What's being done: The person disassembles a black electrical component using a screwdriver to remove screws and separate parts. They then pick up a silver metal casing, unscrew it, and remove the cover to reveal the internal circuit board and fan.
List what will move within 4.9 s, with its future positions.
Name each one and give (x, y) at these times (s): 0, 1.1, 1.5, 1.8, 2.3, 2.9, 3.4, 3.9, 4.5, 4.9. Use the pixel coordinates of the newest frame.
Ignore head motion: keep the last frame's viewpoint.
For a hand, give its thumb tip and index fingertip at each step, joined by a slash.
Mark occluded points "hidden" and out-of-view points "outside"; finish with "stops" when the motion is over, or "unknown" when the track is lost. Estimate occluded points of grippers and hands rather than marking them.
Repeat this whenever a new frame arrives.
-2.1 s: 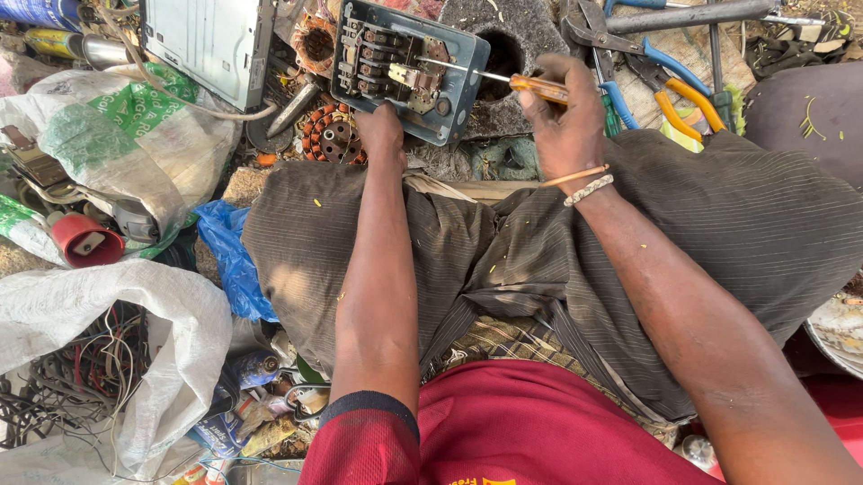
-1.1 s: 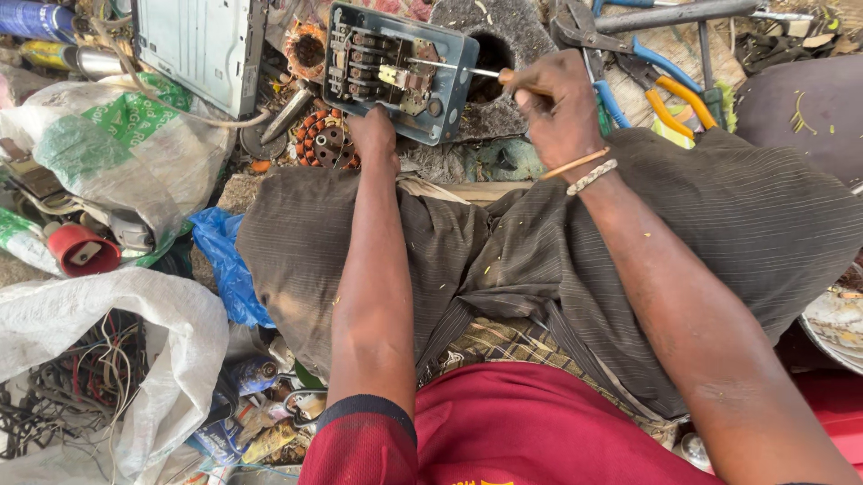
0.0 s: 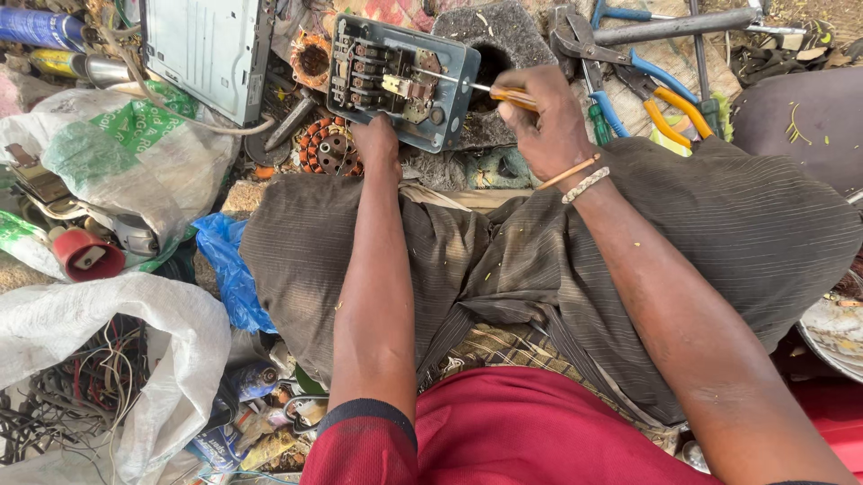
orange-handled screwdriver: (488, 90) (495, 90) (502, 87) (505, 83) (499, 85) (493, 78) (480, 78) (503, 75) (499, 75) (494, 69)
left hand: (384, 118)/(380, 113) (377, 88)/(327, 57) (376, 84)/(330, 63) (373, 83)/(328, 57) (376, 80)/(331, 53) (375, 80)/(329, 50) (378, 81)/(329, 53) (381, 84)/(332, 49) (380, 94)/(336, 63) (385, 93)/(338, 65)
right hand: (505, 87)/(512, 88) (520, 88)/(530, 89) (524, 87)/(533, 88) (526, 83)/(533, 82) (518, 81)/(525, 81) (506, 89)/(517, 76) (498, 89)/(508, 99) (524, 80)/(532, 77) (526, 79)/(532, 75) (520, 74)/(525, 67)

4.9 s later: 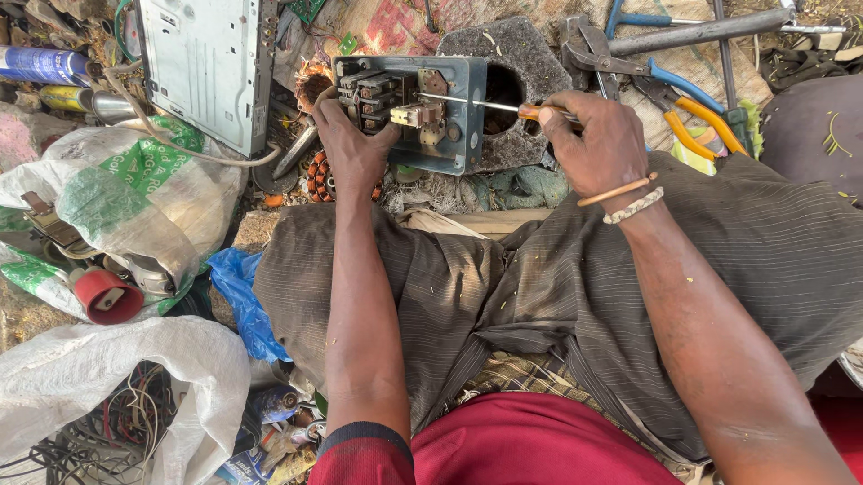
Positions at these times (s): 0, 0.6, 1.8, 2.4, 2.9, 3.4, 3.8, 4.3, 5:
orange-handled screwdriver: (515, 109) (512, 111) (511, 107) (554, 95) (604, 124) (533, 140) (517, 136) (519, 136) (512, 135)
blue-grey metal casing: (409, 113) (412, 114) (412, 116) (413, 111) (418, 104) stops
right hand: (543, 116)/(548, 105) (532, 115)/(543, 116) (523, 110)/(531, 106) (580, 90)/(590, 82) (644, 120)/(650, 114) (559, 133)/(564, 131) (545, 128)/(550, 133) (548, 124)/(552, 142) (535, 135)/(549, 135)

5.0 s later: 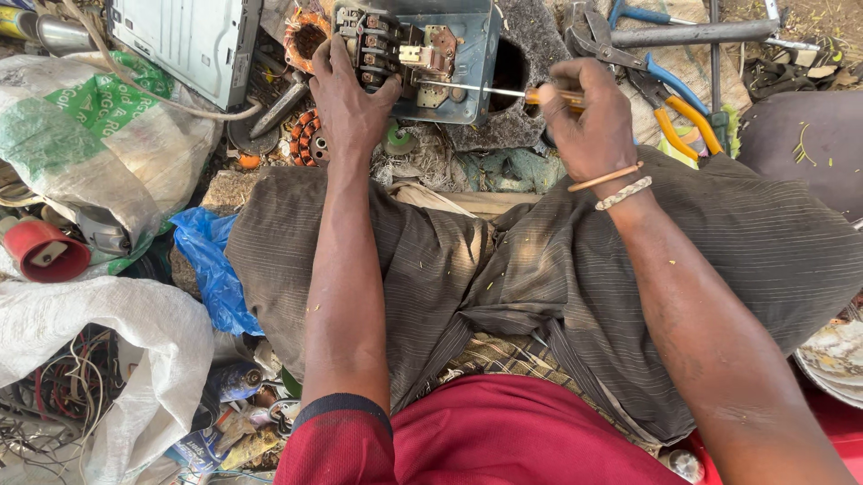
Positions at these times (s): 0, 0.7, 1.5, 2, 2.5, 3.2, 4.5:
orange-handled screwdriver: (519, 94) (525, 93) (522, 83) (528, 80) (567, 74) (690, 20) (652, 16)
black electrical contactor block: (369, 44) (374, 39) (367, 36) (363, 31) (319, 26) (241, 85) (251, 99)
left hand: (396, 84)/(335, 35) (398, 75)/(336, 28) (393, 75)/(346, 38) (385, 72)/(323, 21) (351, 50)/(274, 15) (276, 81)/(210, 97) (406, 120)/(385, 80)
right hand: (545, 95)/(555, 99) (551, 96)/(560, 104) (544, 92)/(561, 82) (559, 92)/(561, 87) (601, 82)/(603, 77) (725, 49)/(740, 35) (692, 40)/(702, 24)

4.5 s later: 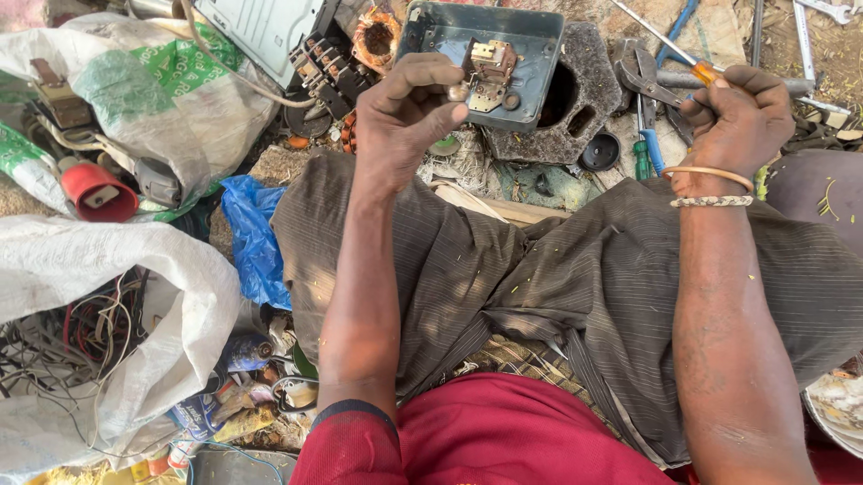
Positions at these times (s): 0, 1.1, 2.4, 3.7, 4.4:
small round metal fitting: (457, 93) (446, 79) (454, 85) hidden hidden
left hand: (464, 114)/(454, 74) (424, 77)/(451, 67) (435, 89)/(465, 63) (391, 45)/(390, 64) (421, 34)/(420, 41)

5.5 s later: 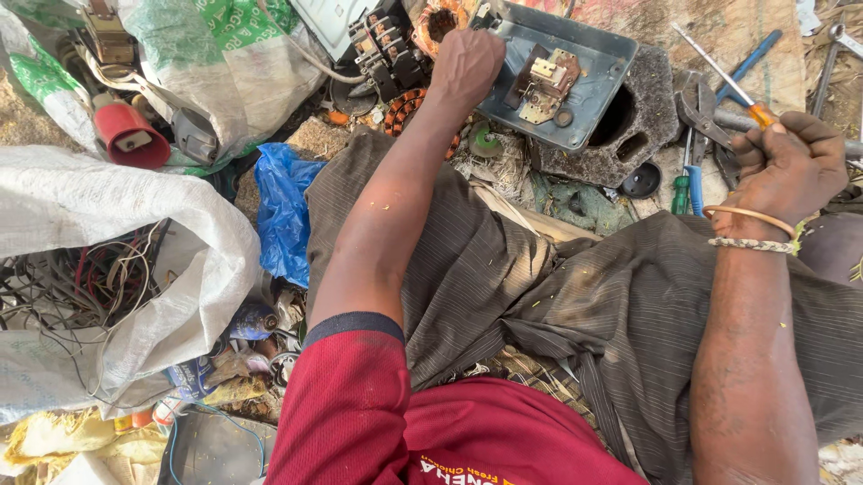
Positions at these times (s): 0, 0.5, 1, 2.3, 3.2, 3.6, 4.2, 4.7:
orange-handled screwdriver: (744, 97) (738, 97) (738, 95) (706, 129) (718, 93) stops
left hand: (483, 50)/(481, 61) (488, 42)/(485, 54) (485, 43)/(480, 55) (613, 209)/(624, 158) (574, 160)/(565, 169) (563, 165)/(567, 177) (583, 183)/(595, 180) (583, 181)/(599, 175)
right hand: (773, 133)/(786, 120) (772, 128)/(784, 117) (776, 126)/(788, 113) (694, 145)/(647, 165) (645, 152)/(639, 148) (636, 165)/(632, 152) (598, 196)/(601, 173) (594, 189)/(597, 169)

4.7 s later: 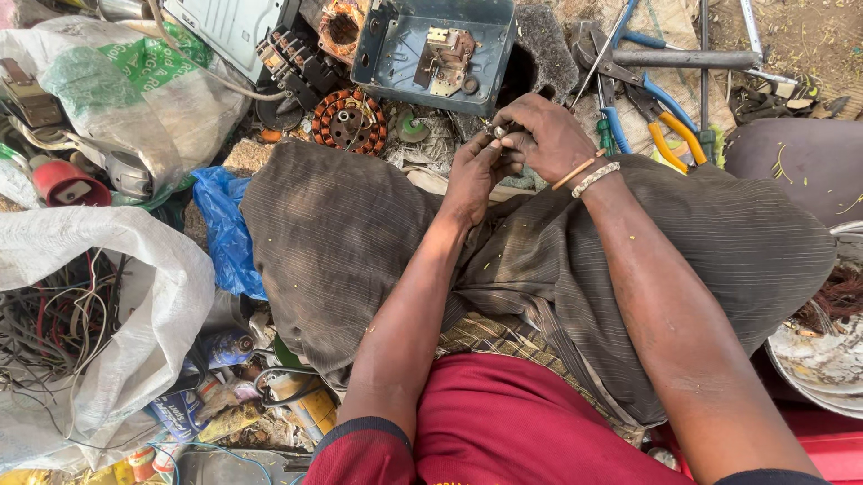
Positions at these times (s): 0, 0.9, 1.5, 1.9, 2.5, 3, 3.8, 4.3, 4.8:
blue-grey metal casing: (434, 48) (438, 58) (447, 44) outside (85, 116) (114, 151) (190, 132) (210, 127) (127, 116)
green and white sack of scrap parts: (119, 110) (119, 110) (119, 110) (119, 110) (119, 110) (156, 116) (117, 150) (127, 131) (1, 167)
white woven sack of wires: (97, 327) (97, 327) (97, 327) (20, 333) outside outside outside outside outside
left hand: (499, 139)/(513, 131) (491, 159)/(485, 153) (179, 88)/(181, 87) (49, 185)/(44, 202) (23, 217)/(40, 214) (51, 177)/(77, 193) (20, 230)/(46, 238) (86, 198)/(79, 197) outside
right hand: (504, 140)/(502, 121) (488, 65)/(517, 40) (476, 75)/(481, 59) (422, 42)/(435, 11) (62, 146)/outside (147, 134)/(172, 104) (221, 92)/(262, 103) (188, 82)/(248, 104) (126, 119)/(197, 120)

